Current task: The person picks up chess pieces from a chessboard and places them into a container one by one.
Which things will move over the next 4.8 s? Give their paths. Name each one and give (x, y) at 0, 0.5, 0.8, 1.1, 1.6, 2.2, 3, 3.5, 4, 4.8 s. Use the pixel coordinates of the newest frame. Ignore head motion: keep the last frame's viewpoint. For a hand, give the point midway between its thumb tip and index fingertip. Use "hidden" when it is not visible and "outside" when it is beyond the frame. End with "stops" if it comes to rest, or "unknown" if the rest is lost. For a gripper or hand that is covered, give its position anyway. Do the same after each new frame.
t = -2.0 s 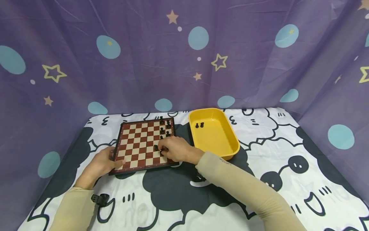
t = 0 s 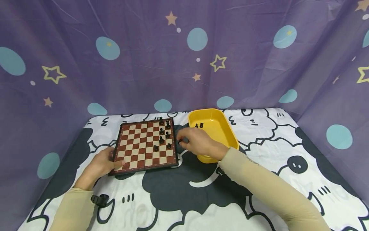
black chess pawn: (180, 142) (191, 136) (196, 132) (199, 126) (203, 121) (204, 118) (204, 119) (205, 123) stops
right hand: (174, 143) (184, 137) (190, 132) (195, 126) (198, 121) (198, 118) (200, 118) (202, 122) stops

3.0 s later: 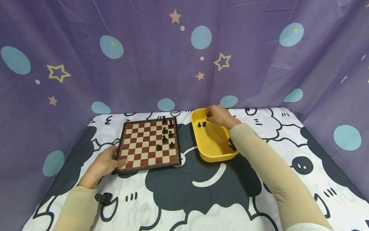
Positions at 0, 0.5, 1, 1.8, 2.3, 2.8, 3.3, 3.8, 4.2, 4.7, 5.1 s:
right hand: (203, 117) (205, 122) (205, 123) (204, 123) (204, 122) (203, 119) (199, 120) (197, 121) (194, 125) (190, 130) (183, 137)

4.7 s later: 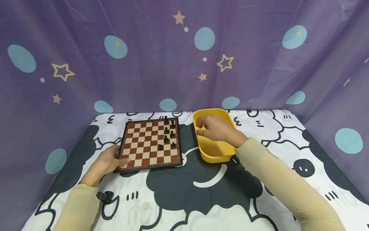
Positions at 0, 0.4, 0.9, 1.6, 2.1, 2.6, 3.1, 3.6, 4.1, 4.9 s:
black chess pawn: (174, 145) (174, 145) (174, 145) (174, 145) (174, 145) (174, 145) (173, 145) (173, 144) (174, 144) (183, 140)
right hand: (192, 131) (185, 137) (176, 139) (168, 142) (167, 144) (167, 145) (167, 145) (167, 144) (168, 144) (176, 141)

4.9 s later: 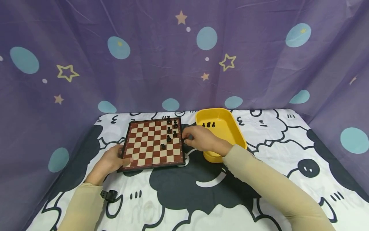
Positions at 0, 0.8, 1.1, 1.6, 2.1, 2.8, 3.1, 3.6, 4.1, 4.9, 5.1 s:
black chess pawn: (185, 140) (202, 130) (205, 124) (207, 123) (205, 124) (203, 127) (203, 129) stops
right hand: (179, 140) (198, 129) (201, 125) (202, 123) (201, 123) (199, 127) (199, 128) (200, 130) (200, 128) (196, 125) (196, 125)

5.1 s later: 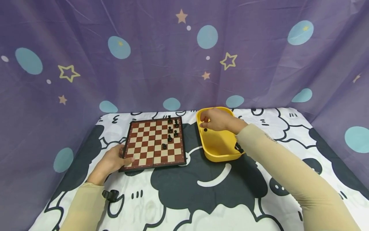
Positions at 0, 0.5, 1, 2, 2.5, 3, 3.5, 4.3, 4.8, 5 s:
right hand: (196, 125) (194, 131) (189, 136) (168, 145) (164, 146) (161, 145) stops

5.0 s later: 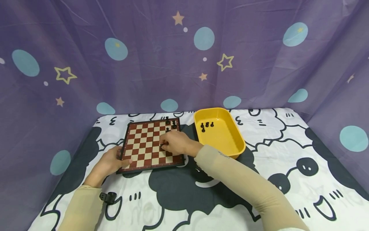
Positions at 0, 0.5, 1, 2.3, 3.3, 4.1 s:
black chess piece: (163, 146) (169, 142) (181, 137) (204, 129) (207, 125) (207, 124)
right hand: (157, 146) (163, 142) (174, 138) (198, 130) (203, 125) (203, 123)

